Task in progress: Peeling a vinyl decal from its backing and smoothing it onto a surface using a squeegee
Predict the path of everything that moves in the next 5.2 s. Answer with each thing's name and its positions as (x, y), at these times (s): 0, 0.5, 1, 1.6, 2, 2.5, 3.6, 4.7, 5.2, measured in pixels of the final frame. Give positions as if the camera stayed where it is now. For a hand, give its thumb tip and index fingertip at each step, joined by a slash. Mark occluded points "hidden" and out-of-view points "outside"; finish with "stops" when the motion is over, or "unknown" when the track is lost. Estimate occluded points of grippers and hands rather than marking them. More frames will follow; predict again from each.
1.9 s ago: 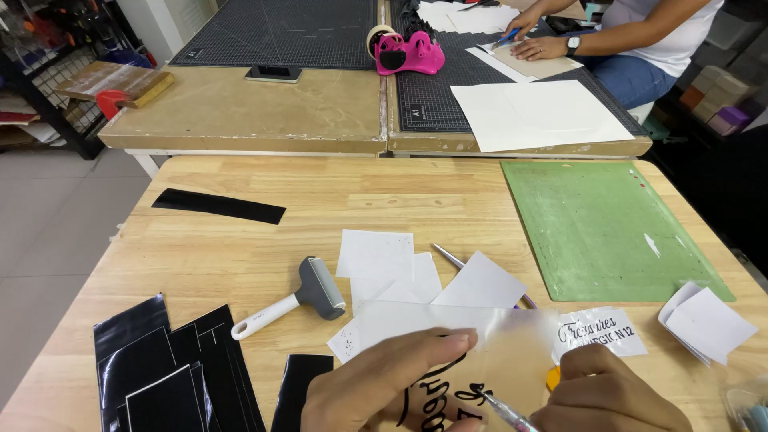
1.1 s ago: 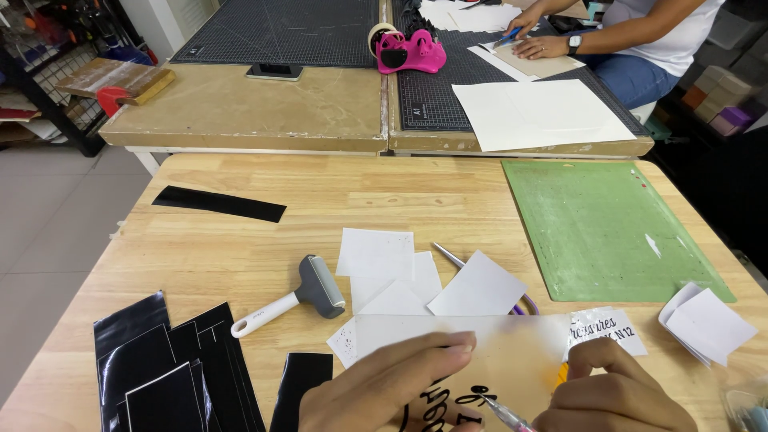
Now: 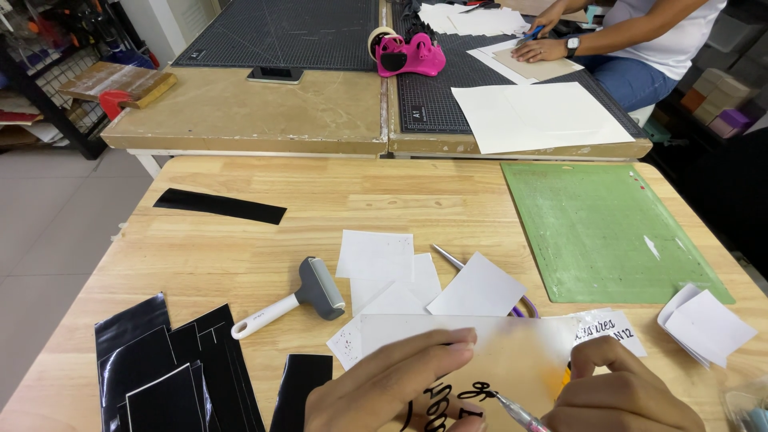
clear transfer sheet with black lettering: (466, 391) (466, 393) (468, 392) (470, 394) (472, 392) (472, 392) (488, 347) (479, 370) (456, 382)
glittery weeding pen: (523, 416) (524, 413) (522, 415) (518, 414) (523, 414) (525, 411) (545, 377) (552, 374) (544, 389)
left hand: (467, 418)/(472, 350) (468, 392)/(472, 350) (472, 395)/(472, 347) (474, 399)/(479, 353) (475, 398)/(476, 348) (473, 395)/(476, 351) (462, 374)/(496, 346) (442, 391)/(487, 342) (463, 381)/(452, 331)
right hand: (559, 429)/(538, 428) (541, 410)/(541, 421) (550, 417)/(541, 428) (536, 412)/(540, 422) (555, 424)/(548, 430) (536, 410)/(536, 417) (504, 357)/outside (520, 362)/outside (644, 399)/(636, 362)

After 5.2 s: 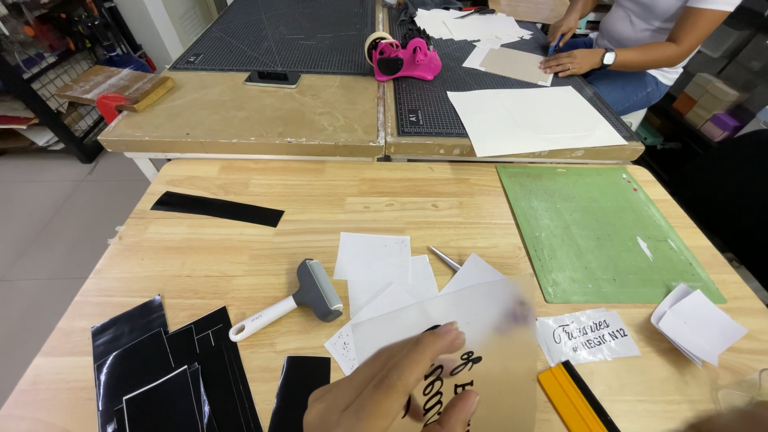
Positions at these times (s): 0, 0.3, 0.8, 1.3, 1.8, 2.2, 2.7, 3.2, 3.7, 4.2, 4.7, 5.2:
clear transfer sheet with black lettering: (454, 378) (455, 382) (458, 391) (454, 391) (451, 384) (460, 385) (483, 387) (470, 343) (446, 379) (440, 382) (439, 385) (440, 392)
glittery weeding pen: (539, 385) (534, 394) (525, 410) (510, 405) (517, 415) (573, 418) (643, 358) (637, 348) (643, 347) (516, 409) (512, 408) (518, 405)
left hand: (461, 377)/(450, 328) (459, 387)/(454, 329) (464, 394)/(460, 342) (467, 398)/(466, 347) (461, 417)/(452, 337) (471, 417)/(463, 337) (466, 431)/(496, 363) (425, 394)/(435, 326) (467, 376)/(458, 332) (464, 390)/(454, 344) (464, 393)/(456, 354) (468, 396)/(472, 356)
right hand: (637, 396)/(629, 360) (658, 405)/(660, 396) outside/(545, 419) outside/(520, 415) (535, 426)/(518, 400) outside/(581, 429) (563, 361)/(617, 361) (557, 345)/(604, 344) (643, 410)/(622, 341) (558, 424)/(556, 412) (542, 425)/(530, 416) (568, 426)/(551, 413)

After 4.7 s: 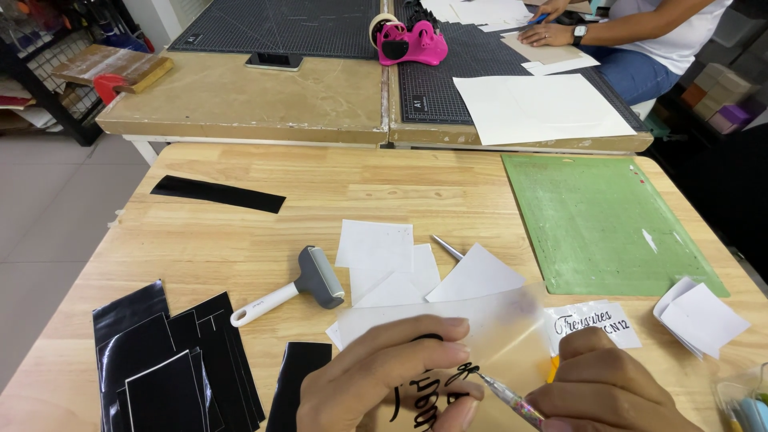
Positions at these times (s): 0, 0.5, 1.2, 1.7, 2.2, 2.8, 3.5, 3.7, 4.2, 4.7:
clear transfer sheet with black lettering: (446, 384) (447, 392) (449, 393) (450, 393) (455, 399) (461, 402) (463, 397) (463, 396) (461, 396) (466, 428)
glittery weeding pen: (518, 406) (526, 404) (634, 394) (643, 411) (543, 415) (529, 407) (617, 364) (612, 363) (644, 377) outside
left hand: (472, 392)/(465, 353) (477, 396)/(482, 355) (484, 408)/(487, 358) (468, 394)/(475, 348) (467, 384)/(482, 357) (470, 378)/(491, 359) (481, 397)/(493, 356) (483, 397)/(493, 352) (483, 397)/(482, 338) outside/(477, 413)
right hand: (549, 425)/(537, 414) (578, 427)/(561, 413) (614, 378)/(562, 391) (664, 397)/(592, 397) outside/(578, 419) (575, 428)/(561, 414) (603, 336)/(566, 373) (604, 332)/(565, 373) (651, 343)/(603, 392) outside

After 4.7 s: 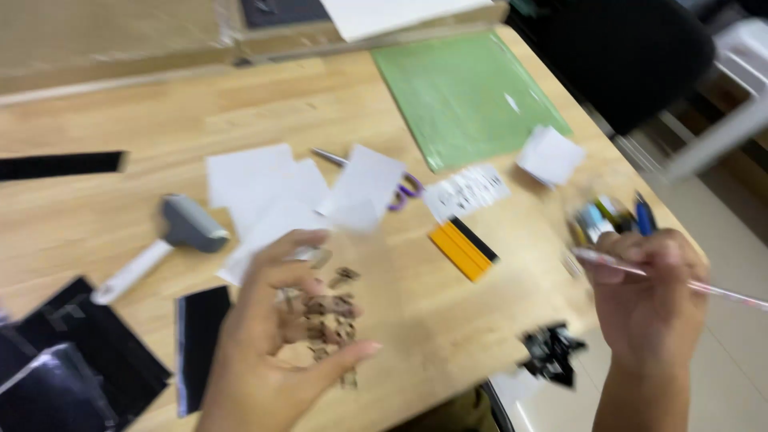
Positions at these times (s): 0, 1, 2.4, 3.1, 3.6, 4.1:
clear transfer sheet with black lettering: (334, 318) (345, 360) (348, 324) (341, 325) stops
glittery weeding pen: (672, 278) (648, 371) (605, 357) (653, 354) (633, 352) (617, 393)
left hand: (372, 347)/(320, 298) (406, 334)/(383, 360) (395, 312)/(394, 293) (364, 323)/(358, 286) (342, 350)/(328, 309) (340, 348)/(325, 311)
right hand: (663, 255)/(626, 272) (608, 354)/(614, 365) (579, 350)/(580, 347) (628, 350)/(640, 351) (601, 351)/(618, 351) (579, 382)/(611, 391)

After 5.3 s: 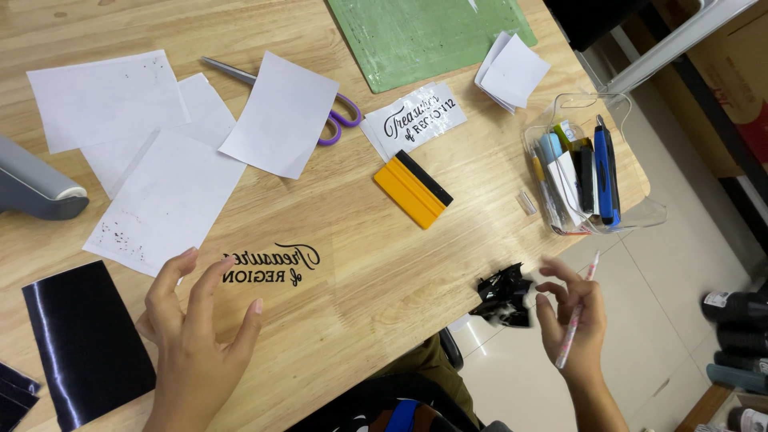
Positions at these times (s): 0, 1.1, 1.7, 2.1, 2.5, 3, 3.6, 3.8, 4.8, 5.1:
glittery weeding pen: (577, 312) (553, 299) (553, 308) (581, 308) (600, 305) (493, 237) (452, 231) stops
white backing paper sheet: (280, 115) (280, 115) (280, 115) (280, 115) (280, 115) (280, 115) (280, 115) (276, 113) (327, 301) (307, 328)
left hand: (257, 306)/(230, 265) (256, 307)/(230, 266) (256, 307)/(230, 266) (256, 308)/(229, 267) (253, 309)/(225, 268) (258, 360)/(245, 330) (292, 393)/(285, 368) (299, 401)/(289, 375) (175, 369)/(180, 353) (206, 389)/(204, 361)
right hand: (545, 296)/(570, 308) (531, 295)/(535, 295) (532, 289)/(535, 289) (540, 298)/(572, 298) (564, 304)/(586, 301) (488, 251)/(487, 241) (378, 194)/(367, 168) (304, 166)/(265, 155) (379, 238)/(352, 235) (348, 290)/(340, 272)

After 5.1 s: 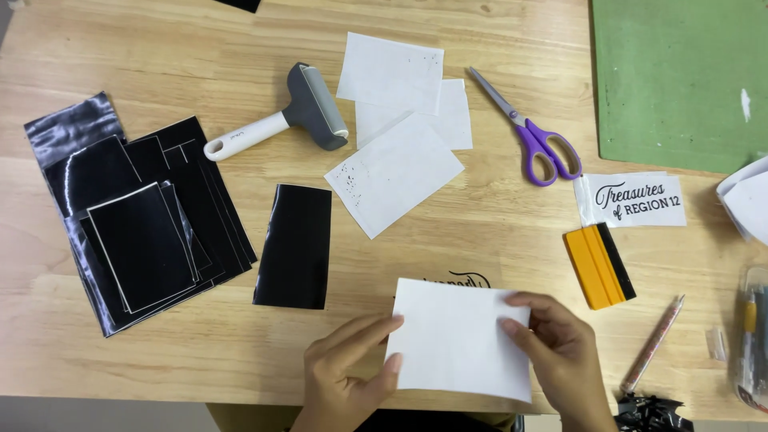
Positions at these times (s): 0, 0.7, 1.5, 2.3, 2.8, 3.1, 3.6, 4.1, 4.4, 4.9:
clear transfer sheet with black lettering: (454, 280) hidden hidden (498, 415) (448, 332) (438, 327) stops
white backing paper sheet: (460, 340) (453, 306) (448, 300) (507, 416) (451, 330) (437, 324) stops
orange squeegee with black edge: (600, 265) (600, 265) (600, 265) (599, 259) (592, 267) (468, 337) (522, 296) (441, 340) (489, 286) (551, 260)
left hand: (395, 348)/(400, 323) (404, 304)/(404, 297) (404, 294)/(407, 285) (463, 415)/(476, 402) (428, 324)/(427, 312) (420, 417)/(423, 391) (418, 393)/(424, 391) (419, 397)/(425, 390) (422, 389)/(424, 389) (424, 390)/(430, 383)
right hand: (505, 326)/(505, 306) (495, 286)/(491, 277) (491, 280)/(492, 273) (582, 267)/(633, 236) (577, 284)/(613, 239) (461, 350)/(481, 301) (512, 299)/(538, 262) (438, 342)/(454, 301) (480, 293)/(505, 254) (533, 271)/(566, 230)

